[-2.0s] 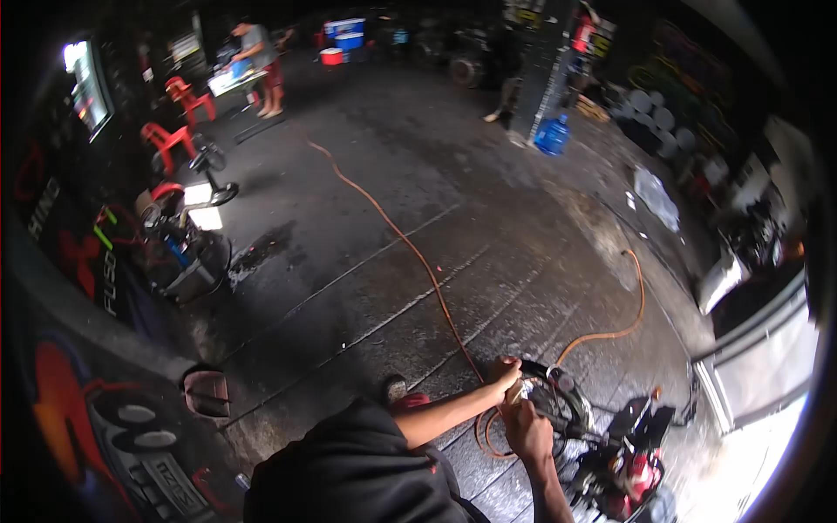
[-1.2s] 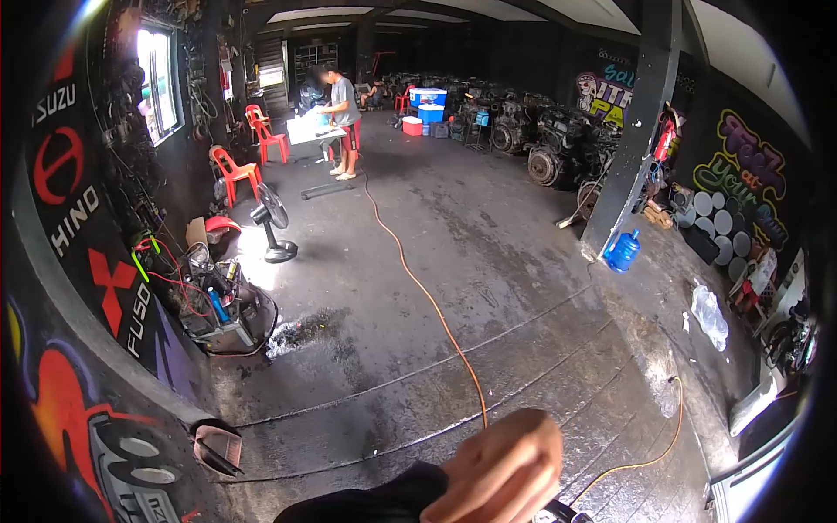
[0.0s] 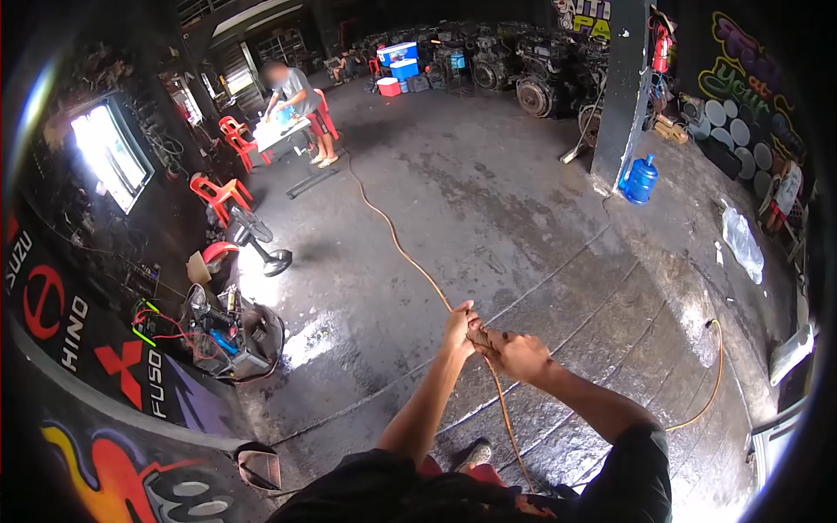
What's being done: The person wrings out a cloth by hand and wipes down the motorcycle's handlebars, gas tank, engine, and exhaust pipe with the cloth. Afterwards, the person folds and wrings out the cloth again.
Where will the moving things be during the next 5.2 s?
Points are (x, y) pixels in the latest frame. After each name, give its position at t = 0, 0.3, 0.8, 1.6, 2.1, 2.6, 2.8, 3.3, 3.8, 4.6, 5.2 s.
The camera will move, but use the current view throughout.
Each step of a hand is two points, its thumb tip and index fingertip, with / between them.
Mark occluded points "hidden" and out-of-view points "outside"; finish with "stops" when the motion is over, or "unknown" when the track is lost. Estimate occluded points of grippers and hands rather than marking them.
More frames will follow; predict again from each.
cream cleaning cloth: (480, 337) (479, 274) (496, 265) (508, 259) (498, 251) (468, 191) (448, 188) (521, 264) (548, 276) (615, 276) (712, 319)
left hand: (467, 303)/(470, 304) (440, 275)/(453, 224) (391, 152)/(380, 154) (499, 225)/(499, 217) (506, 226)/(512, 226) (494, 193)/(475, 178) (482, 182)/(469, 169) (524, 248)/(518, 244) (544, 291)/(532, 280) (618, 282)/(612, 282) (725, 312)/(705, 333)
right hand: (484, 352)/(494, 335) (508, 283)/(497, 319) (456, 246)/(435, 264) (507, 266)/(517, 275) (490, 250)/(504, 258) (485, 198)/(454, 204) (467, 184)/(436, 198) (509, 283)/(515, 295) (566, 289)/(568, 286) (619, 285)/(628, 282) (700, 314)/(706, 323)

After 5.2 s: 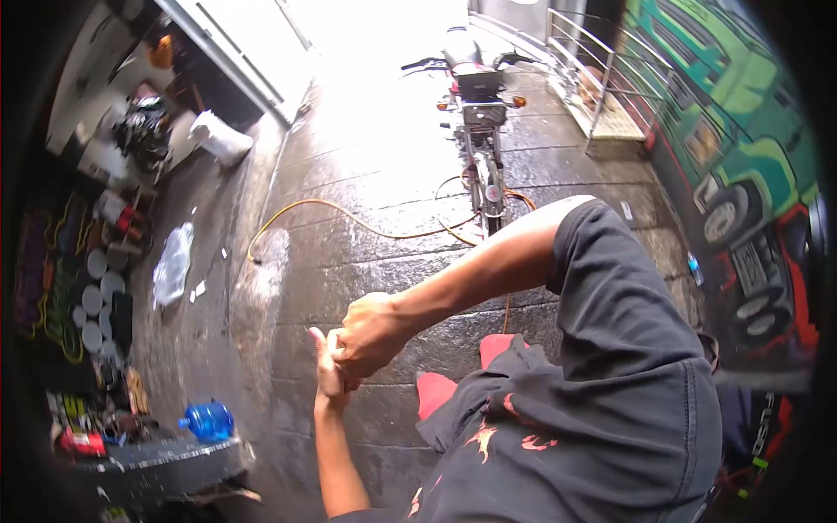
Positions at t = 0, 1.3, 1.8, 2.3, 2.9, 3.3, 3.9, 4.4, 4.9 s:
cream cleaning cloth: (339, 348) (190, 406) (317, 307) (312, 279) (254, 308) (218, 398) (303, 304) (251, 267) (224, 166)
left hand: (310, 330)/(354, 338) (122, 382)/(134, 402) (294, 269)/(288, 261) (315, 263)/(316, 255) (276, 334)/(266, 328) (222, 354)/(200, 364) (307, 308)/(297, 309) (250, 270)/(245, 278) (210, 182)/(204, 178)
right hand: (359, 377)/(354, 354) (204, 426)/(224, 430) (326, 324)/(332, 321) (306, 296)/(310, 283) (261, 316)/(256, 328) (216, 376)/(223, 406) (301, 319)/(309, 320) (270, 258)/(270, 254) (229, 185)/(233, 178)

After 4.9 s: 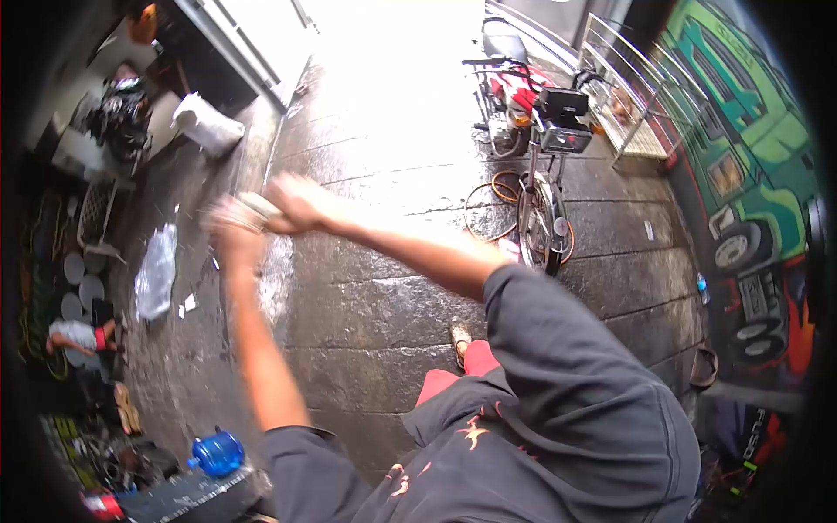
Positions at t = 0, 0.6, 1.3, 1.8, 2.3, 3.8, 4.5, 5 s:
cream cleaning cloth: (259, 208) (390, 233) (458, 247) (482, 105) (430, 81) (456, 85) (581, 133) (588, 121)
left hand: (229, 232)/(217, 223) (350, 362)/(347, 363) (327, 215)/(327, 224) (369, 117)/(369, 115) (431, 78)/(441, 78) (395, 73)/(412, 80) (489, 49)/(489, 48) (502, 55)/(497, 66)
right hand: (281, 253)/(284, 235) (516, 381)/(524, 372) (438, 254)/(452, 251) (477, 108)/(478, 115) (436, 81)/(441, 83) (443, 103)/(449, 107) (593, 131)/(596, 139) (570, 128)/(589, 126)

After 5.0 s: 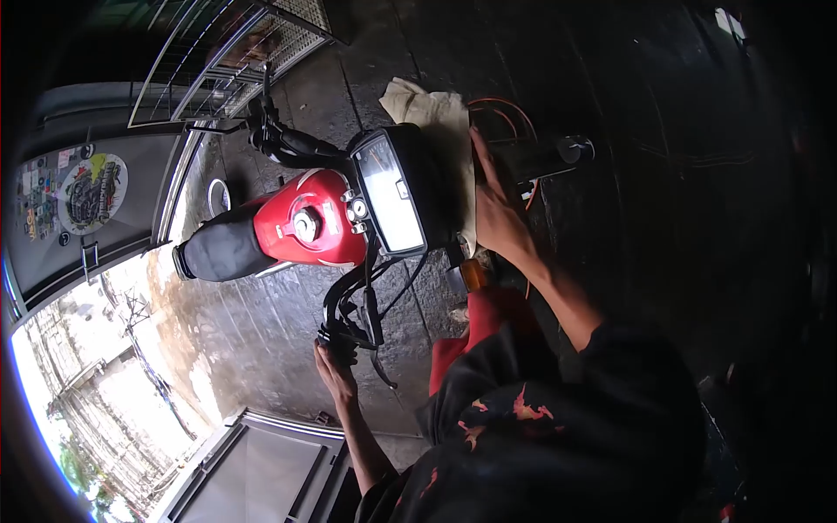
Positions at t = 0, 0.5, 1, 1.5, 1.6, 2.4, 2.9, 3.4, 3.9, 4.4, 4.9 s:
cream cleaning cloth: (442, 137) (457, 150) (531, 176) (512, 263) (524, 297) (364, 247) (357, 257) (427, 225) (437, 225) (341, 296) (345, 321)
left hand: (317, 345)/(333, 334) (314, 344)/(338, 343) (309, 344)/(334, 344) (311, 337)/(331, 335) (314, 336)/(330, 335) (319, 334)/(323, 334) (320, 333)/(322, 333) (317, 334)/(325, 333) (315, 336)/(323, 334) (294, 358)/(317, 336) (315, 368)/(338, 358)
right hand: (481, 191)/(468, 140) (482, 173)/(481, 145) (496, 196)/(497, 172) (517, 229)/(505, 228) (533, 266)/(522, 255) (387, 245)/(378, 213) (393, 282)/(388, 255) (447, 183)/(433, 170) (422, 179)/(411, 168) (338, 307)/(337, 292) (271, 309)/(289, 309)

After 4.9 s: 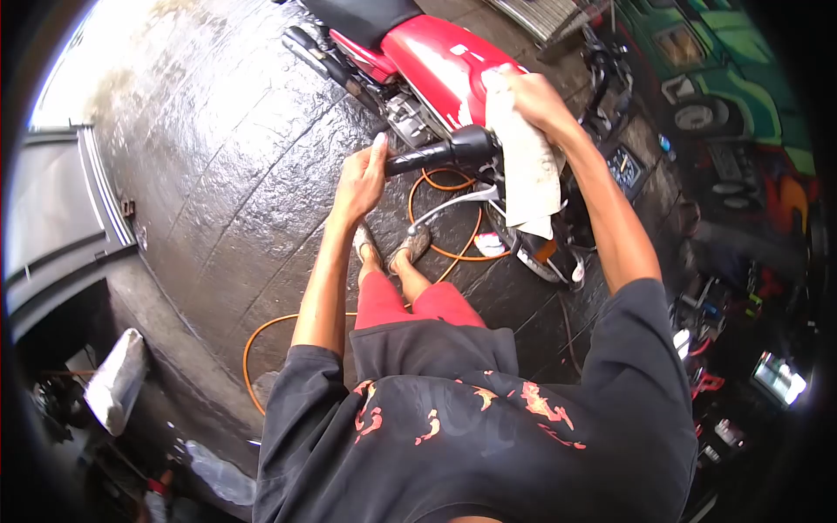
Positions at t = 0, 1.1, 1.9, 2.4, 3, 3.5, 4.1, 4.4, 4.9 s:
cream cleaning cloth: (526, 163) (393, 176) (310, 163) (591, 223) (573, 235) (543, 239) (654, 81) (610, 107) (619, 53)
left hand: (378, 138)/(390, 162) (329, 244)/(339, 244) (269, 243)/(294, 205) (557, 304)/(572, 247) (448, 168)/(444, 134) (428, 166)/(440, 137) (430, 170)/(432, 152) (429, 168)/(426, 150) (429, 176)/(424, 156)
right hand: (502, 72)/(492, 91) (342, 133)/(367, 142) (328, 266)/(323, 232) (593, 251)/(590, 228) (599, 253)/(603, 233) (563, 247)/(559, 232) (661, 114)/(668, 100) (636, 127)/(632, 118) (623, 60)/(621, 67)

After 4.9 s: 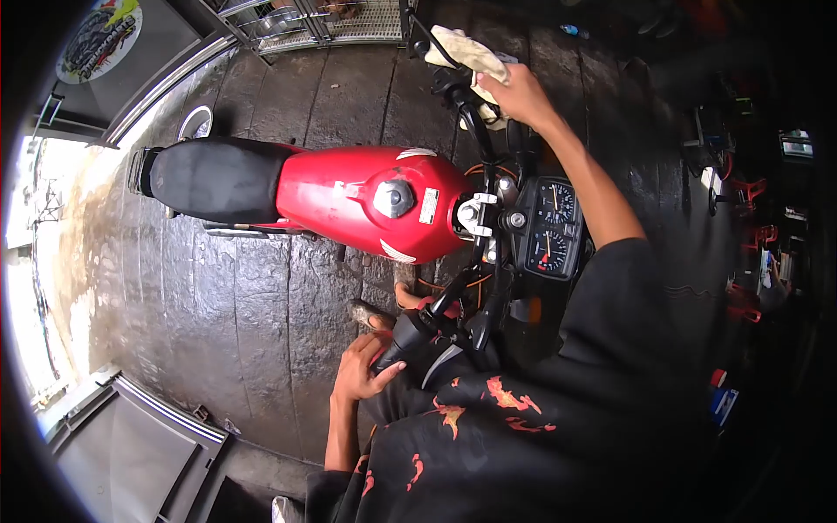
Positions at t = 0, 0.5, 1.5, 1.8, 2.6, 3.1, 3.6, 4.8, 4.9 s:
cream cleaning cloth: (471, 65) (492, 73) (456, 197) (438, 216) (210, 370) (253, 349) (291, 192) (274, 236) (290, 224)
left hand: (402, 366)/(388, 345) (399, 363)/(383, 345) (394, 366)/(377, 348) (379, 361)/(371, 341) (184, 399)/(181, 366) (271, 326)/(274, 300) (349, 221)/(340, 192) (271, 223)/(263, 213) (300, 222)/(276, 212)
right hand: (481, 75)/(484, 76) (486, 70)/(488, 71) (481, 210)/(477, 199) (455, 213)/(434, 199) (257, 339)/(255, 309) (358, 330)/(361, 319) (363, 307)/(368, 296) stops

